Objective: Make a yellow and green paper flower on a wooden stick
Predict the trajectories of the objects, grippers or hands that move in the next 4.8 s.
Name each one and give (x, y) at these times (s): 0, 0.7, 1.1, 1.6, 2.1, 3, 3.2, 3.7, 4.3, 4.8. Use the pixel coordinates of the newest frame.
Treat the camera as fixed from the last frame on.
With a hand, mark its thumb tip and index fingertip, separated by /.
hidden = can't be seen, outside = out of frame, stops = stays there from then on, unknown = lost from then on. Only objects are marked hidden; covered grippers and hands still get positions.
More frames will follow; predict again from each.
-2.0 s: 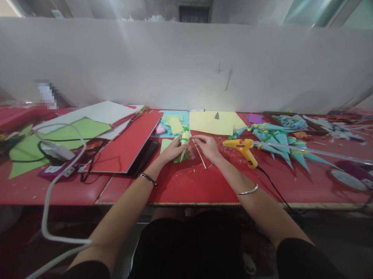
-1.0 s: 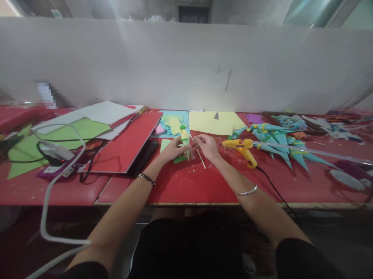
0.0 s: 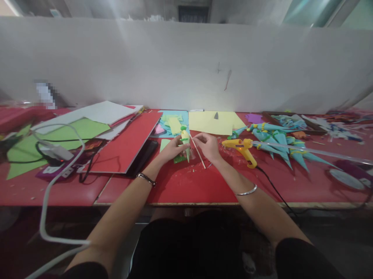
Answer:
light green paper cone flower with yellow and green top: (186, 143) (186, 143) (186, 143) (186, 143) (186, 143) (187, 143) (186, 143) (186, 143) (187, 144) (192, 148)
left hand: (192, 145)/(190, 139) (192, 145)/(190, 139) (192, 146)/(190, 139) (192, 145)/(190, 140) (192, 146)/(190, 140) (192, 146)/(190, 140) (192, 145)/(191, 140) (192, 146)/(190, 142) (192, 147)/(189, 144) (198, 151)/(195, 146)
right hand: (194, 138)/(193, 141) (195, 137)/(193, 138) (195, 136)/(192, 138) (194, 137)/(192, 140) (193, 139)/(192, 140) (193, 140)/(192, 138) (194, 138)/(191, 140) (199, 139)/(192, 138) (201, 162)/(201, 162) (203, 148)/(202, 149)

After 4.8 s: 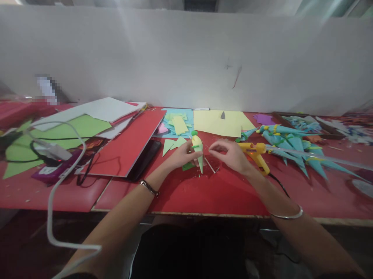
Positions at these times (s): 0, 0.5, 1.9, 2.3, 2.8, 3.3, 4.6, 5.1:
right hand: (210, 151)/(209, 152) (207, 150)/(205, 150) (214, 150)/(205, 144) (215, 149)/(209, 149) (212, 152)/(207, 154) (210, 155)/(206, 157) (205, 164)/(204, 163) (202, 168)/(204, 164)

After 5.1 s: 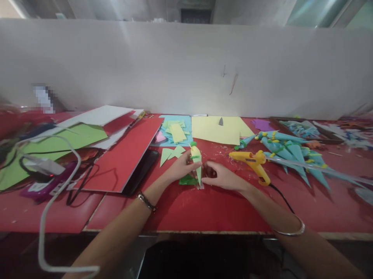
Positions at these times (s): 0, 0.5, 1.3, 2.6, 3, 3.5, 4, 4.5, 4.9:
right hand: (202, 181)/(203, 176) (200, 182)/(200, 174) (204, 173)/(201, 174) (205, 176)/(200, 179) (210, 159)/(206, 160) (207, 163)/(207, 164) (209, 163)/(206, 160) (208, 163)/(206, 161) (210, 158)/(211, 162)

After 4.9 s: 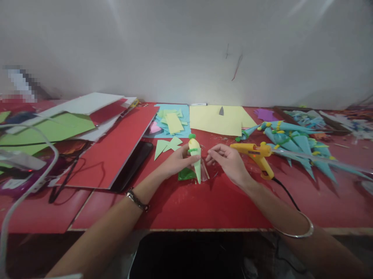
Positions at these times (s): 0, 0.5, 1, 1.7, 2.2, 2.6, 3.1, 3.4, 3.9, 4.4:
left hand: (202, 157)/(200, 152) (203, 157)/(202, 152) (203, 158)/(201, 153) (203, 159)/(203, 153) (205, 161)/(205, 154) (207, 163)/(205, 156) (207, 164)/(204, 157) (208, 165)/(204, 158) (207, 164)/(204, 157) (202, 162)/(205, 155)
right hand: (208, 151)/(209, 155) (208, 153)/(206, 152) (206, 155)/(206, 153) (212, 149)/(208, 147) (211, 150)/(210, 150) (210, 152)/(207, 150) (205, 155)/(203, 156) (205, 156)/(203, 156) (212, 150)/(209, 151) (206, 170)/(205, 167)

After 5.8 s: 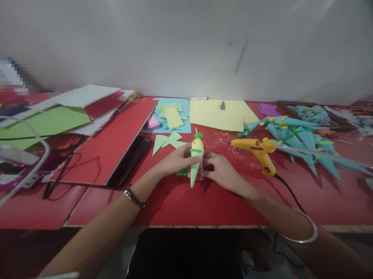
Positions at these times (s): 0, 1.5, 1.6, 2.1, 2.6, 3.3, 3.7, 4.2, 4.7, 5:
right hand: (200, 171)/(196, 173) (212, 145)/(205, 146) (209, 148)/(206, 147) (209, 148)/(206, 145) (209, 147)/(210, 147) (214, 145)/(207, 149) (211, 149)/(206, 147) (209, 151)/(204, 150) (205, 154)/(203, 152) (205, 155)/(203, 154)

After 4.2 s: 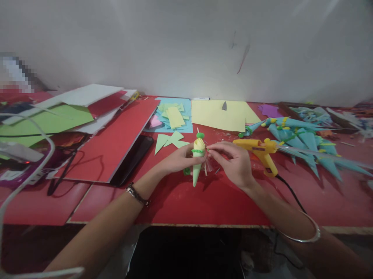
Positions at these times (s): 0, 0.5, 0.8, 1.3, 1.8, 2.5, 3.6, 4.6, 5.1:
left hand: (207, 160)/(207, 157) (207, 160)/(207, 156) (208, 162)/(206, 158) (205, 158)/(206, 154) (202, 151)/(203, 150) (201, 151)/(203, 152) (201, 152)/(200, 153) (204, 155)/(205, 142) (205, 157)/(204, 138)
right hand: (211, 151)/(206, 150) (208, 153)/(206, 151) (207, 154)/(205, 153) (212, 151)/(211, 153) (205, 164)/(204, 163) (203, 165)/(199, 166) (211, 150)/(208, 153) (211, 148)/(211, 147) (211, 150)/(210, 146)

